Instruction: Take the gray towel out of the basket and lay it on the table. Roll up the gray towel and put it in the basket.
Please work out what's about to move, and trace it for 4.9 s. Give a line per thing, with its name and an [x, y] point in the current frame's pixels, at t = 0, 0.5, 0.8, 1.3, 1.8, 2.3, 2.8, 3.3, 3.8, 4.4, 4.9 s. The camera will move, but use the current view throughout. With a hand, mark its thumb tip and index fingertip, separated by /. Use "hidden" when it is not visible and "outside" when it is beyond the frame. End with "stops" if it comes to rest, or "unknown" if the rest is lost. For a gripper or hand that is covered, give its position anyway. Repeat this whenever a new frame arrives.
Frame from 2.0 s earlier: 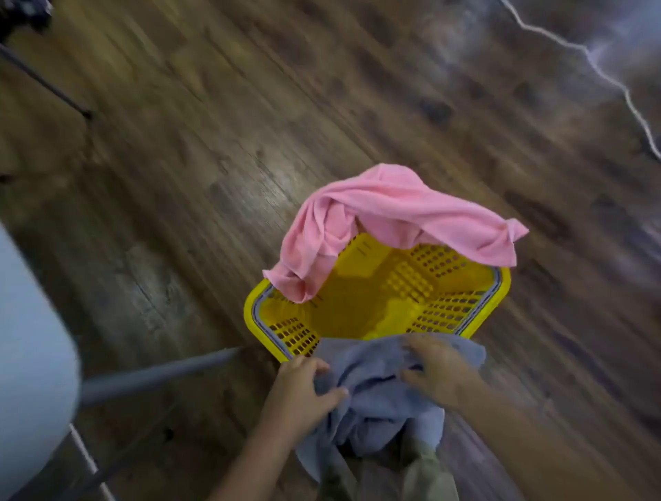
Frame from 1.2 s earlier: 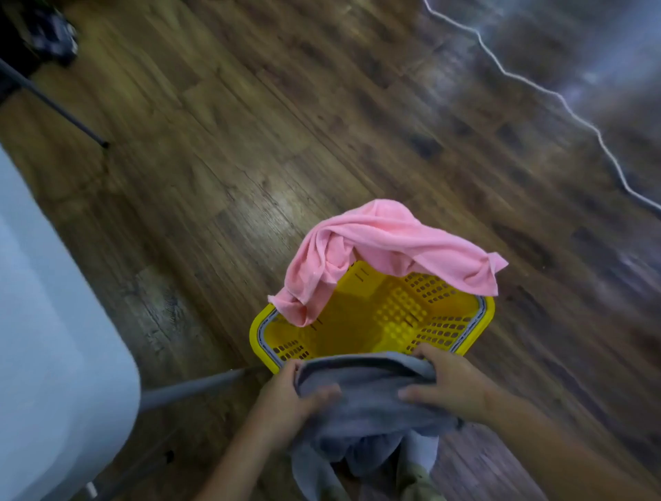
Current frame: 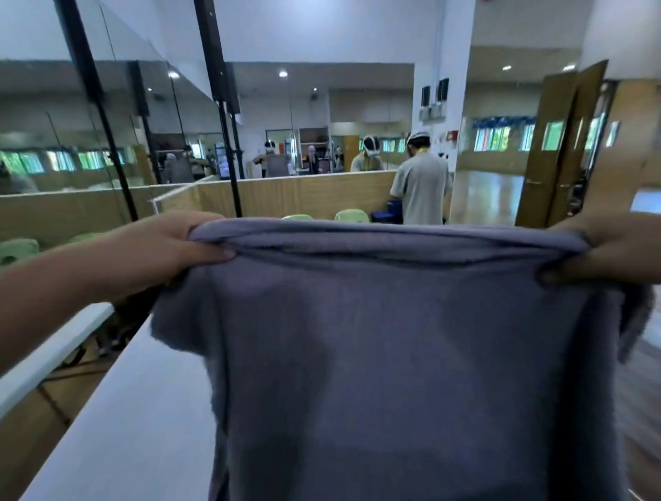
gray towel: hidden hidden hidden [216, 192] [209, 279] [218, 363] [215, 410] [214, 402] stops

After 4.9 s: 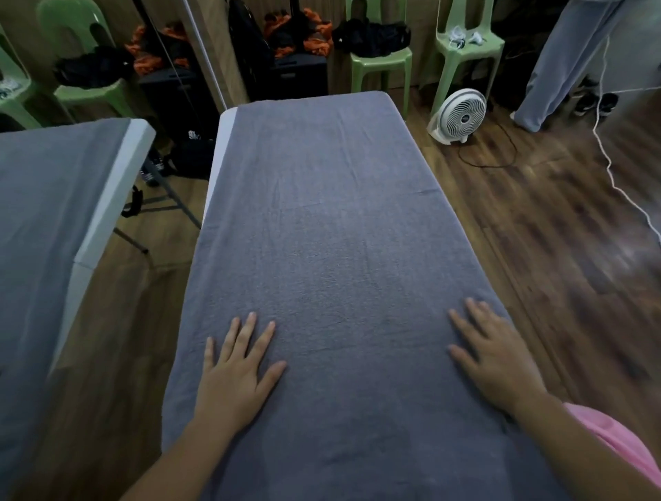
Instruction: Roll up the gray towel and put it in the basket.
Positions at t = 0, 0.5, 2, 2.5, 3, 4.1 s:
gray towel: [330, 258] [330, 258] [336, 273] [333, 259] [336, 262] [334, 273]
left hand: [279, 361]/[268, 322] outside/[287, 453] outside [172, 491]/outside outside/[203, 491] outside/[202, 494]
right hand: [458, 344]/[459, 310] [488, 457]/[474, 408] outside [527, 418]/[527, 423] [515, 444]/[511, 442] [531, 464]/[510, 429]

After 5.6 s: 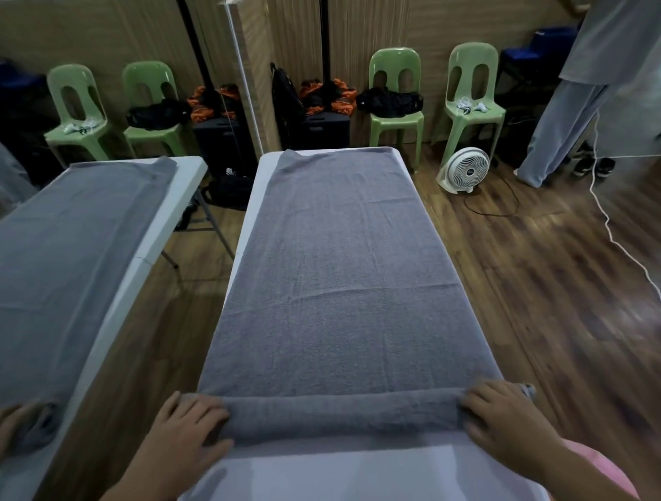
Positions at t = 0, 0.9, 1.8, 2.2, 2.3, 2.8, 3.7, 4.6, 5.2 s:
gray towel: [346, 300] [340, 300] [343, 304] [341, 315] [340, 310] [341, 314] [342, 322] [342, 332] [343, 323]
left hand: [216, 454]/[221, 431] [186, 453]/[201, 411] [197, 436]/[203, 387] [188, 405]/[189, 403] [193, 400]/[194, 385] [185, 447]/[201, 421] [206, 439]/[224, 414] [204, 422]/[218, 383] [223, 416]/[232, 381]
right hand: [473, 429]/[467, 411] [474, 424]/[454, 404] [475, 427]/[458, 409] [479, 392]/[485, 398] [471, 389]/[467, 384] [485, 429]/[472, 414] [496, 414]/[489, 402] [461, 394]/[456, 387] [449, 415]/[442, 388]

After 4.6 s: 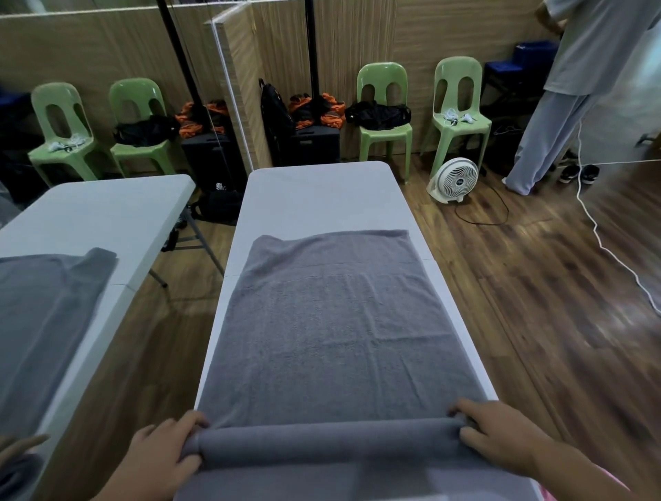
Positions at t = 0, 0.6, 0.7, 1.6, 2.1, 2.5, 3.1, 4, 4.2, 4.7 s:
gray towel: [336, 362] [337, 351] [336, 364] [338, 385] [338, 387] [339, 398] [333, 392] [329, 386] [328, 384] [329, 390]
left hand: [189, 470]/[204, 424] [210, 461]/[220, 419] [205, 468]/[220, 423] [214, 443]/[231, 403] [236, 463]/[246, 421] [245, 456]/[245, 407] [231, 412]/[236, 385] [251, 432]/[256, 379] [239, 427]/[249, 371] [189, 416]/[206, 379]
right hand: [463, 427]/[458, 418] [452, 449]/[443, 418] [455, 444]/[458, 425] [454, 428]/[461, 418] [448, 455]/[446, 434] [425, 437]/[424, 405] [430, 382]/[427, 371] [409, 414]/[399, 373] [422, 413]/[403, 369] [457, 405]/[433, 368]

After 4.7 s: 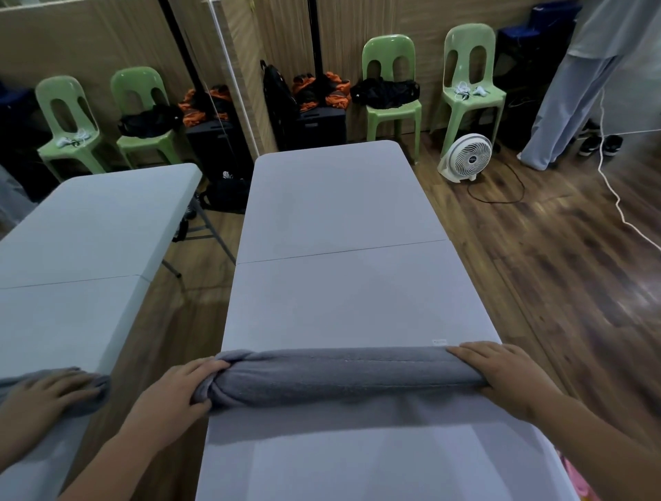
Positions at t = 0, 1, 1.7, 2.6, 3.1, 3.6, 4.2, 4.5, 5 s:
gray towel: [346, 374] [373, 383] [374, 379] [349, 369] [366, 373] [362, 359] [629, 325] outside outside
left hand: [210, 401]/[224, 366] [329, 425]/[322, 365] [251, 421]/[248, 364] [358, 402]/[371, 431] [348, 389]/[355, 330] [327, 387]/[336, 319] [558, 363]/[590, 259] outside outside
right hand: [478, 387]/[451, 350] [415, 410]/[403, 361] [490, 407]/[475, 354] [357, 427]/[396, 362] [379, 412]/[375, 344] [408, 373]/[385, 322] outside outside outside

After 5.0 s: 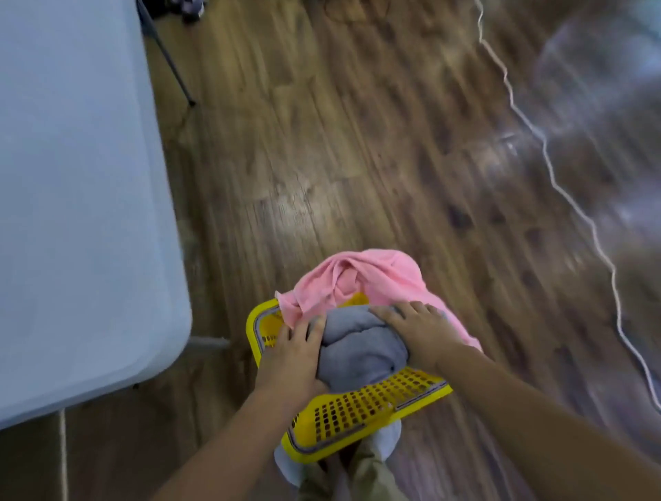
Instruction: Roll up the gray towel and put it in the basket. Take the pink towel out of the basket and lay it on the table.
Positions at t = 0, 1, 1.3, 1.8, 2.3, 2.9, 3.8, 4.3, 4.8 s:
gray towel: [359, 348] [348, 371] [358, 367] [358, 367] [358, 367] hidden hidden hidden hidden
pink towel: [372, 279] [372, 279] [372, 279] [383, 279] [393, 280] [656, 212] outside hidden hidden
left hand: [332, 387]/[321, 312] [325, 388]/[327, 355] [368, 390]/[370, 353] [403, 321]/[417, 299] [450, 281]/[455, 276] outside unknown
right hand: [390, 361]/[374, 306] [368, 367]/[359, 346] [401, 391]/[388, 351] [424, 347]/[439, 315] [472, 294]/[470, 303] unknown

